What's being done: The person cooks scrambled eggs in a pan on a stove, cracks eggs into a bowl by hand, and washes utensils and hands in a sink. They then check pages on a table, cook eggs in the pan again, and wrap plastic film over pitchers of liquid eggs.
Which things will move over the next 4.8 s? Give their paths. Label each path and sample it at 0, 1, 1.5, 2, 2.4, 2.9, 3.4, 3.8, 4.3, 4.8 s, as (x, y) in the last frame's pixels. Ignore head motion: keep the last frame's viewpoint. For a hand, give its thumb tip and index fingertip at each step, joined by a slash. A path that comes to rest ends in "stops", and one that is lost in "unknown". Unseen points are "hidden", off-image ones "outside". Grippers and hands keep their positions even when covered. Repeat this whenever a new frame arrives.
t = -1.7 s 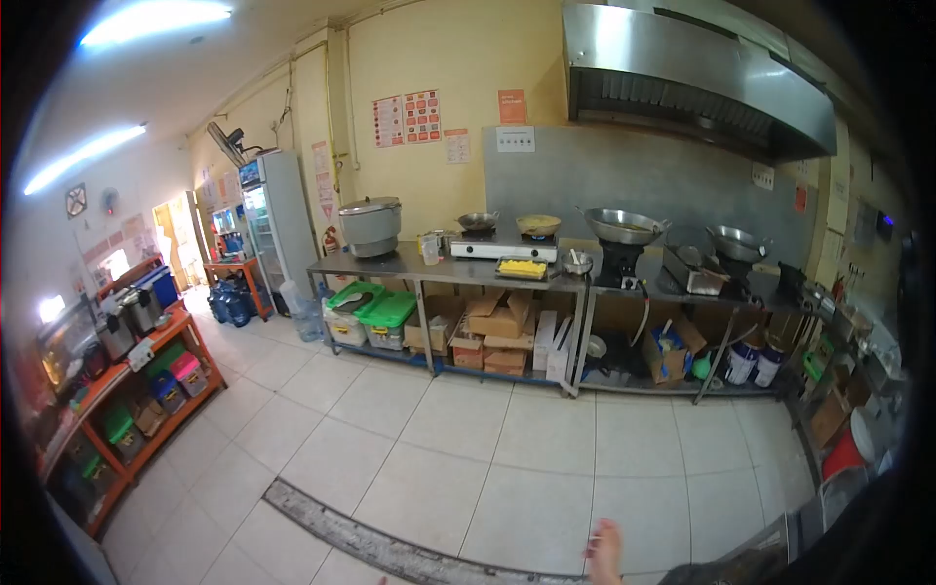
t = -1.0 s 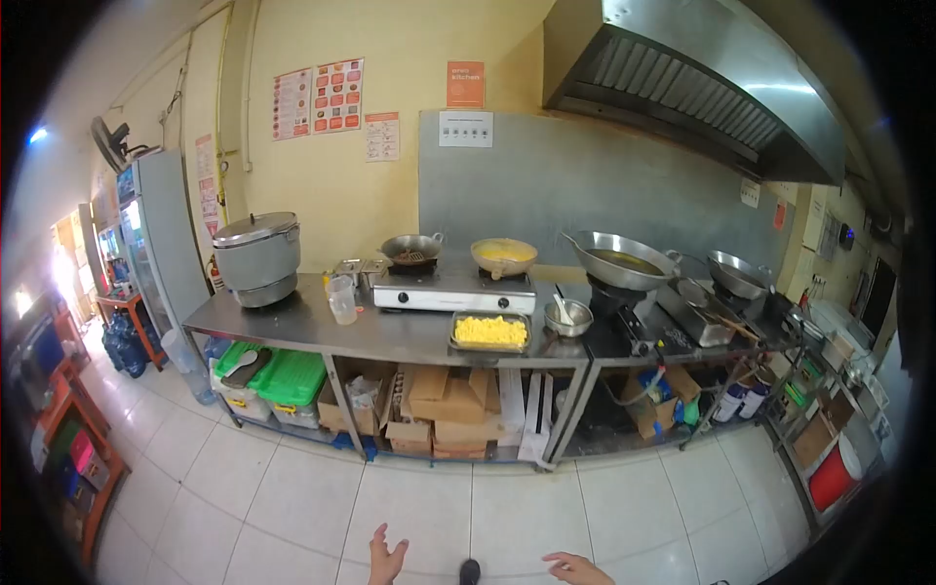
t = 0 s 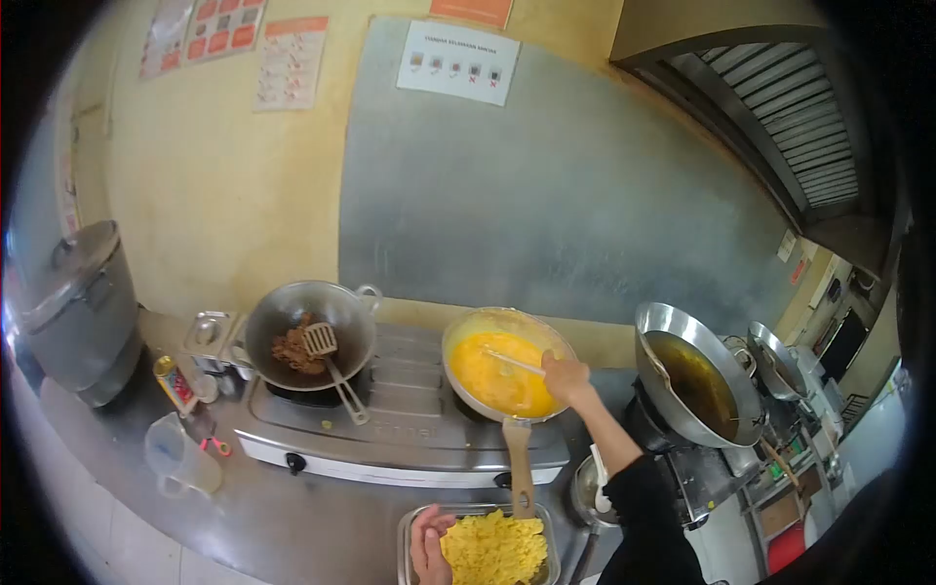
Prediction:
white plastic spatula: (515, 363) (517, 347) (539, 414) (525, 347) (532, 391) (558, 352) (495, 351) (568, 392) (493, 359) (553, 398)
left hand: (439, 526)/(429, 506) (514, 470)/(514, 473) (510, 478)/(512, 482) (512, 473)/(515, 478) (506, 467)/(509, 472) (502, 474)/(509, 472) (507, 468)/(512, 464) (505, 462)/(514, 468) stops
right hand: (550, 372)/(552, 362) (537, 359)/(540, 358) (573, 414)/(577, 411) (552, 353)/(555, 355) (571, 382)/(569, 383) (584, 358)/(583, 355) (537, 335)/(527, 331) (605, 384)/(602, 378) (525, 362)/(523, 359) (578, 383)/(583, 381)

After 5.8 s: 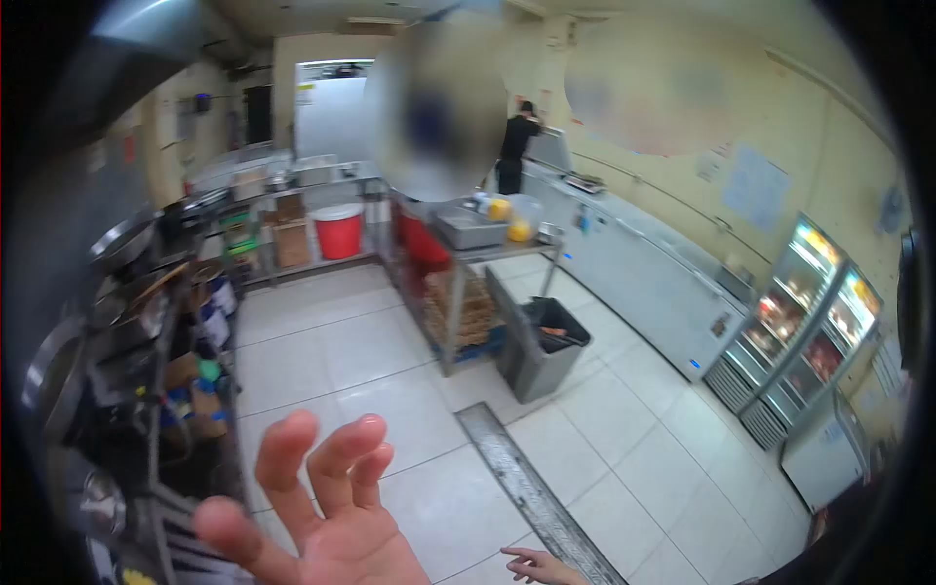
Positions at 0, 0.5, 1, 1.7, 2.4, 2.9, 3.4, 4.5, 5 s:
left hand: outside/(214, 500) (625, 340)/(617, 325) (668, 302)/(668, 296) (591, 239)/(583, 237) (549, 242)/(545, 246) (557, 235)/(558, 240) (543, 205)/(539, 204) (561, 233)/(564, 234) (551, 224)/(548, 223)
right hand: (510, 562)/(504, 548) (631, 472)/(634, 461) (676, 351)/(676, 345) (595, 251)/(588, 248) (523, 213)/(518, 213) (538, 197)/(533, 197) (541, 205)/(537, 211) (529, 217)/(525, 221) (533, 212)/(532, 210)

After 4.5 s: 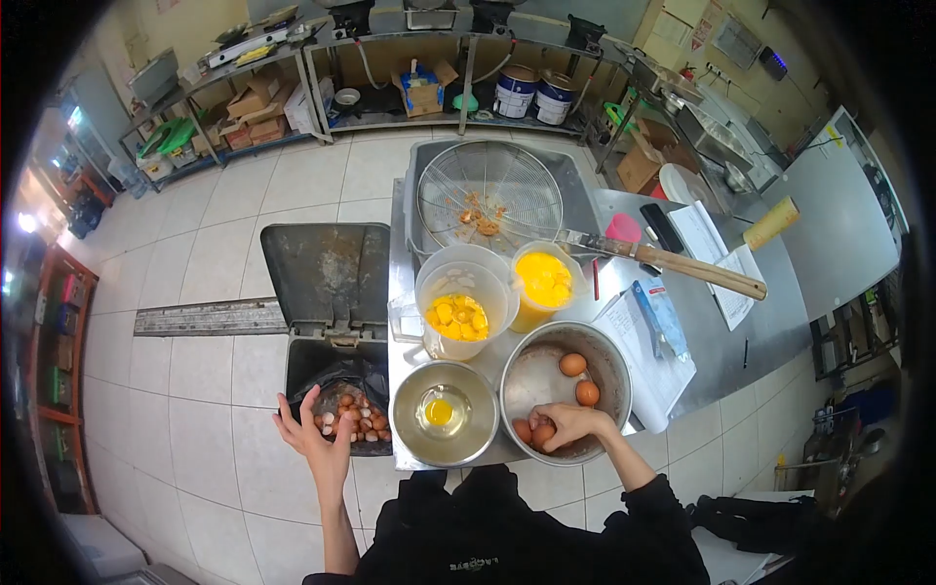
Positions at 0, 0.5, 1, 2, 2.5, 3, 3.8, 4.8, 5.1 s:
brown egg: (543, 433) (492, 391) (484, 391) (399, 429) hidden hidden hidden hidden hidden
brown egg: (522, 430) (522, 430) hidden hidden (526, 415) (487, 388) (441, 409) hidden hidden
brown egg: hidden hidden hidden (563, 437) (563, 437) (563, 437) (563, 437) (548, 407) (492, 396)
left hand: (350, 417)/(314, 391) (394, 414)/(385, 388) (436, 413)/(427, 379) (417, 433)/(391, 408) (321, 405)/(289, 392) (421, 408)/(418, 386) (445, 418)/(434, 395) (329, 425)/(298, 409) (371, 415)/(351, 394)
right hand: (544, 441)/(534, 423) (488, 400)/(482, 381) (480, 396)/(476, 370) (487, 423)/(488, 383) (532, 408)/(517, 402) (483, 397)/(478, 374) (453, 414)/(432, 386) (538, 422)/(542, 397) (490, 399)/(487, 385)

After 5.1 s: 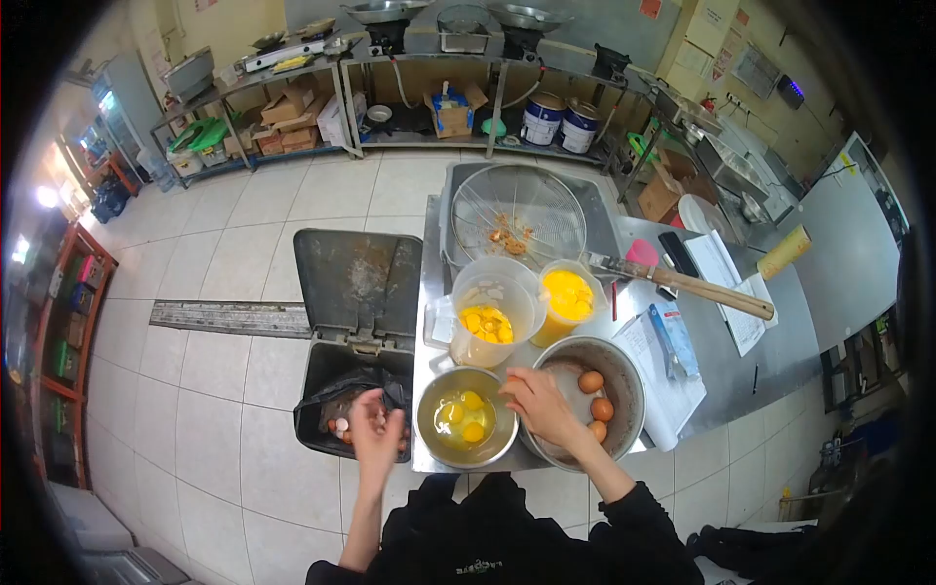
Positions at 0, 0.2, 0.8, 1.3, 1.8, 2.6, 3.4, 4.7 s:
brown egg: (516, 398) (515, 388) (467, 412) (362, 432) hidden hidden hidden hidden
brown egg: (597, 430) (597, 430) (597, 430) (597, 430) (589, 430) (542, 383) (471, 411) hidden
left hand: (397, 412)/(379, 390) (470, 414)/(464, 382) (462, 426)/(464, 395) (368, 450)/(363, 415) (377, 431)/(363, 397) (355, 415)/(347, 394) (463, 423)/(463, 391) (332, 421)/(322, 404)
right hand: (513, 402)/(513, 387) (507, 391)/(504, 373) (487, 419)/(467, 387) (467, 426)/(464, 395) (584, 430)/(585, 420) (540, 388)/(543, 357) (475, 425)/(458, 390) (590, 400)/(587, 395)

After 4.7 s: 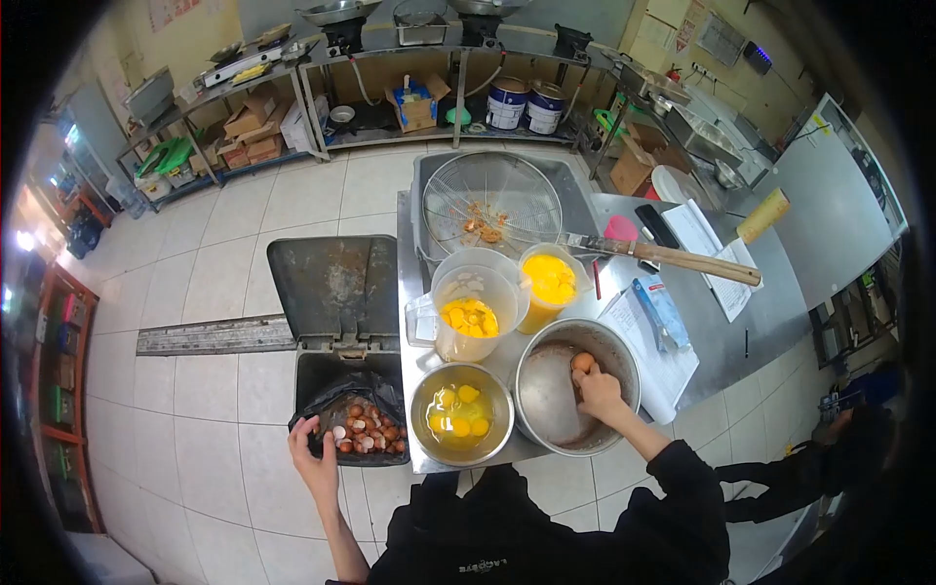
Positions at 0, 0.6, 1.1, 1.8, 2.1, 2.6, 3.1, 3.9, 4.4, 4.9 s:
small steel mixing bowl: (461, 414) (461, 414) (461, 414) (461, 414) (461, 414) (461, 414) (461, 414) (461, 414) (459, 414) (455, 434)
brown egg: (582, 380) (507, 385) (478, 406) (451, 428) (329, 441) hidden hidden hidden hidden hidden
brown egg: (582, 361) (582, 361) (582, 361) (582, 361) (574, 356) (545, 367) (486, 403) (452, 410) (378, 428) hidden
left hand: (326, 434)/(314, 418) (403, 412)/(398, 393) (474, 421)/(471, 389) (462, 432)/(435, 400) (351, 436)/(319, 422) (318, 425)/(292, 415) (486, 410)/(479, 372) (462, 412)/(456, 387) (412, 436)/(389, 403) (313, 463)/(280, 451)
right hand: (583, 382)/(579, 377) (512, 392)/(498, 370) (480, 414)/(469, 386) (471, 426)/(455, 391) (571, 362)/(563, 351) (542, 376)/(542, 351) (499, 387)/(486, 375) (476, 408)/(459, 381) (493, 459)/(508, 426) (487, 459)/(476, 462)

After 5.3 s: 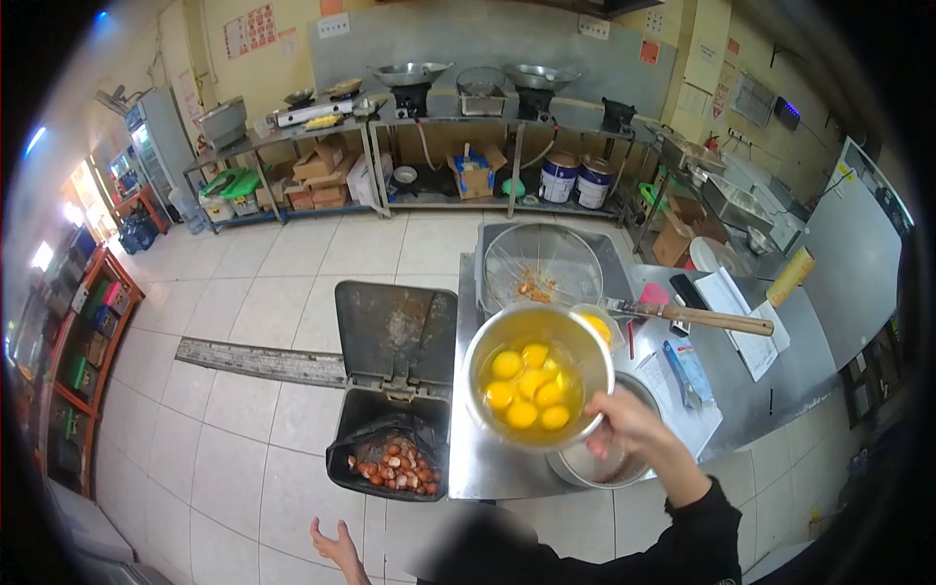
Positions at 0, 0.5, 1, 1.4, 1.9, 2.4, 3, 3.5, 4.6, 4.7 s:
small steel mixing bowl: (538, 376) (560, 288) (534, 338) (653, 366) (608, 436) (630, 485) outside (732, 583) (616, 527) (613, 525)
large metal pot: (603, 443) (603, 443) (603, 443) (603, 443) (607, 428) (639, 479) outside (739, 582) (617, 529) (613, 527)
gray trash bin lid: (396, 335) (396, 335) (391, 320) (399, 326) (384, 392) (392, 445) stops
left hand: (341, 523)/(312, 518) (322, 517)/(295, 511) (367, 338)/(349, 317) (434, 296)/(423, 275) (414, 410)/(391, 379) (482, 464)/(456, 439) (583, 433)/(556, 409) (650, 441)/(637, 415) (640, 519)/(650, 506) (638, 537)/(647, 525)
right hand: (589, 404)/(574, 409) (597, 316)/(599, 289) (559, 355)/(591, 323) (635, 415)/(633, 414) (651, 453)/(670, 445) (678, 511)/(677, 505) outside outside (647, 555)/(647, 552) (640, 555)/(640, 551)

